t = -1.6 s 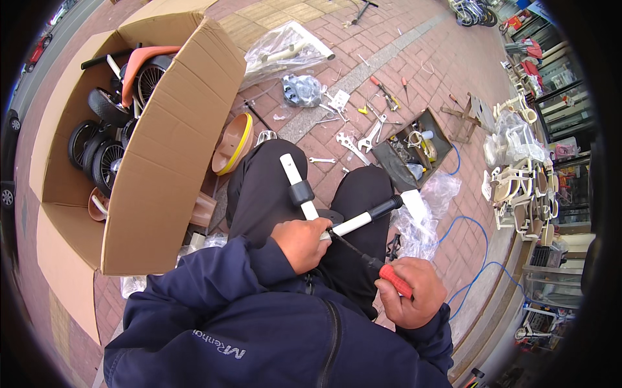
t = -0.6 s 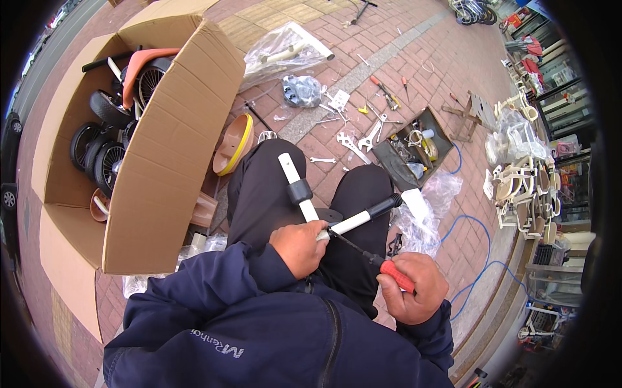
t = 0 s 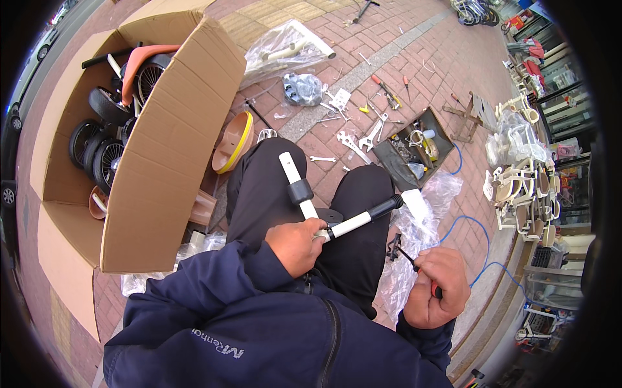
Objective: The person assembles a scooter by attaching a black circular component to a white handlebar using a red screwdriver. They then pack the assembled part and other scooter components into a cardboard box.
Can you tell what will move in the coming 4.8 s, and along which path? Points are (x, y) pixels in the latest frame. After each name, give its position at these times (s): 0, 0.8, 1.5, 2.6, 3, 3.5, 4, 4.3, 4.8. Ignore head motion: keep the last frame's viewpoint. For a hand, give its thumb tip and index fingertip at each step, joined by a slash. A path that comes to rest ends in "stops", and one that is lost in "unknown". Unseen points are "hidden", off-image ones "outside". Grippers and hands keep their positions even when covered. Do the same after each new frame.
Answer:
red-handled screwdriver: (420, 269) hidden hidden hidden (396, 254) (387, 257) (383, 254) (371, 255) (366, 257)
left hand: (322, 239)/(319, 228) (321, 230)/(324, 225) (321, 239)/(326, 231) (320, 239)/(324, 234) (319, 235)/(321, 229) (319, 227)/(320, 223) stops
right hand: (410, 266)/(420, 259) (340, 237)/(342, 235) (340, 241)/(345, 240) (342, 238)/(345, 238) (401, 230)/(403, 223) (438, 264)/(439, 239) (429, 257)/(428, 234) (376, 259)/(393, 235) (362, 277)/(375, 245)

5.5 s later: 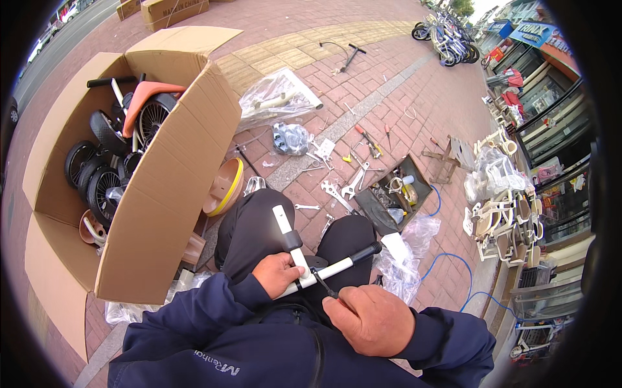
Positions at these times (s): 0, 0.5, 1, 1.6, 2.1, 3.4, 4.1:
left hand: (301, 270)/(302, 267) (299, 268)/(297, 266) (299, 267)/(295, 267) (299, 268)/(295, 267) (300, 269)/(298, 265) (298, 262)/(313, 257) (284, 281)/(279, 262)
right hand: (333, 323)/(335, 301) (326, 319)/(334, 304) (323, 317)/(332, 302) (325, 313)/(342, 306) (337, 311)/(352, 298) (333, 286)/(336, 274) (328, 278)/(328, 274)

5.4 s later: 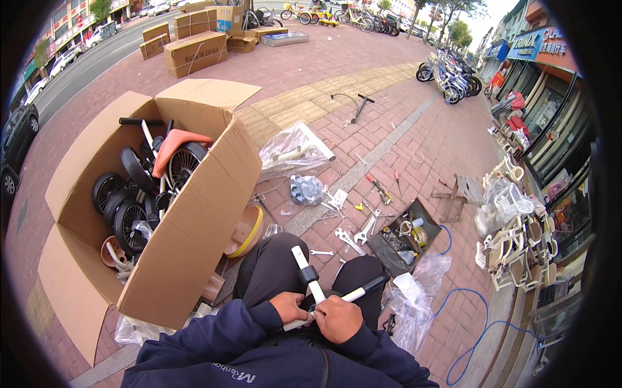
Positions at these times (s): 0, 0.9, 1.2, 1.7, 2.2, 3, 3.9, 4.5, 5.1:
white T-shaped handlebar with black grips: (322, 305) (332, 299) (338, 303) (345, 307) (344, 307) (344, 306) (340, 297) (339, 298) (322, 252)
red-handled screwdriver: hidden hidden hidden hidden hidden hidden (390, 311) (384, 312) (372, 296)
black circular headlight component: (330, 294) (339, 286) (341, 288) (339, 294) (338, 294) (337, 293) (334, 285) (334, 285) (310, 236)
left hand: (309, 319)/(305, 302) (319, 303)/(317, 293) (324, 306)/(318, 292) (330, 312)/(332, 292) (330, 310)/(334, 294) (331, 309)/(335, 292) (328, 299)/(333, 290) (328, 299)/(332, 289) (311, 261)/(309, 248)
right hand: (316, 312)/(319, 313) (332, 304)/(334, 303) (338, 309)/(339, 306) (343, 316)/(345, 311) (345, 318)/(345, 313) (340, 314)/(347, 311) (427, 310)/(426, 297) (419, 311)/(417, 298) (374, 310)/(389, 294)

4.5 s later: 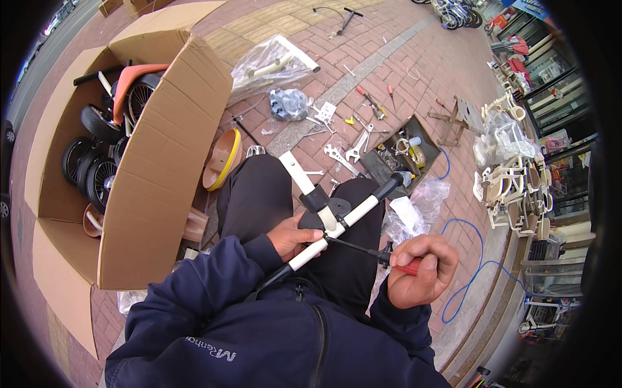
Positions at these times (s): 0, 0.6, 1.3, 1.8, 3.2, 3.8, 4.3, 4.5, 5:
white T-shaped handlebar with black grips: (333, 230) (309, 175) (308, 181) (309, 179) (303, 183) (314, 181) (307, 183) (306, 164) (289, 153)
red-handled screwdriver: (391, 259) (373, 233) (372, 234) (370, 237) (361, 241) (424, 209) (382, 225) (380, 230) (346, 237)
black circular headlight component: (326, 214) (294, 156) (294, 159) (293, 158) (292, 161) (296, 168) (286, 186) (279, 171) (255, 164)
left hand: (320, 233)/(324, 218) (296, 187)/(294, 171) (296, 190)/(299, 179) (296, 190)/(298, 179) (292, 192)/(291, 177) (294, 203)/(266, 132) (273, 169)/(268, 132) (246, 157)/(246, 140) (258, 166)/(271, 145)
right hand: (433, 260)/(431, 243) (376, 253)/(394, 230) (381, 242)/(391, 229) (375, 243)/(388, 229) (360, 263)/(371, 236) (425, 218)/(411, 209) (382, 256)/(361, 223) (354, 267)/(355, 224) (340, 268)/(319, 236)

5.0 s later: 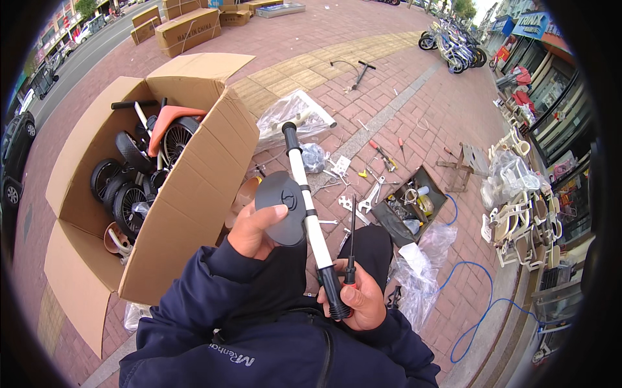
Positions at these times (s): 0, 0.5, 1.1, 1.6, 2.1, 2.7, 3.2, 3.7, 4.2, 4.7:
white T-shaped handlebar with black grips: (308, 201) (303, 204) (275, 226) (258, 243) (277, 261) (268, 248) (264, 250) (265, 249) (266, 252) (282, 256)
red-handled screwdriver: (351, 269) (331, 264) (302, 280) (316, 271) (320, 255) (356, 261) (349, 261) (350, 257) (350, 246) (371, 260)
black circular headlight component: (281, 208) (275, 210) (246, 230) (235, 240) (248, 253) (244, 246) (240, 247) (240, 247) (241, 249) (257, 250)
left hand: (283, 209)/(294, 194) (279, 210)/(291, 201) (245, 228)/(264, 204) (221, 240)/(248, 208) (244, 258)/(263, 220) (234, 244)/(267, 219) (230, 244)/(254, 220) (233, 245)/(260, 220) (236, 247)/(259, 223) (249, 250)/(277, 221)
right hand: (345, 292)/(329, 269) (309, 279)/(299, 260) (277, 305)/(277, 284) (300, 281)/(296, 269) (300, 268)/(302, 253) (364, 274)/(365, 256) (361, 274)/(361, 258) (362, 269)/(363, 252) (371, 242)/(366, 242) (390, 260)/(386, 258)

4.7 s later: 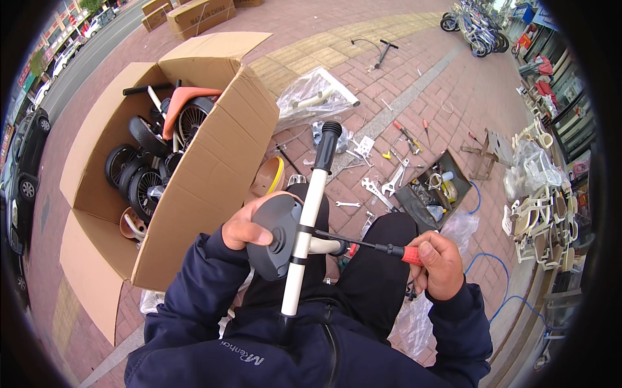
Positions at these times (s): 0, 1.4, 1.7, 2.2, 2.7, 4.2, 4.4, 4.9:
white T-shaped handlebar with black grips: (302, 244) (312, 268) (314, 268) (313, 265) (309, 263) (289, 256) stops
red-handled screwdriver: (397, 251) (402, 278) (404, 292) (399, 286) (397, 283) (381, 292) (377, 292) (376, 293)
black circular headlight component: (275, 238) (290, 251) (293, 253) (290, 251) (286, 249) (264, 244) stops
left hand: (266, 239)/(298, 205) (279, 259)/(318, 223) (282, 259)/(319, 228) (281, 257)/(316, 226) (277, 253)/(311, 222) (252, 250)/(293, 214) (252, 249)/(289, 212) (251, 248)/(289, 211)
right hand: (416, 253)/(412, 249) (402, 293)/(413, 272) (405, 308)/(415, 286) (401, 305)/(407, 279) (397, 303)/(402, 275) (384, 310)/(388, 286) (382, 309)/(385, 285) (378, 310)/(383, 285)

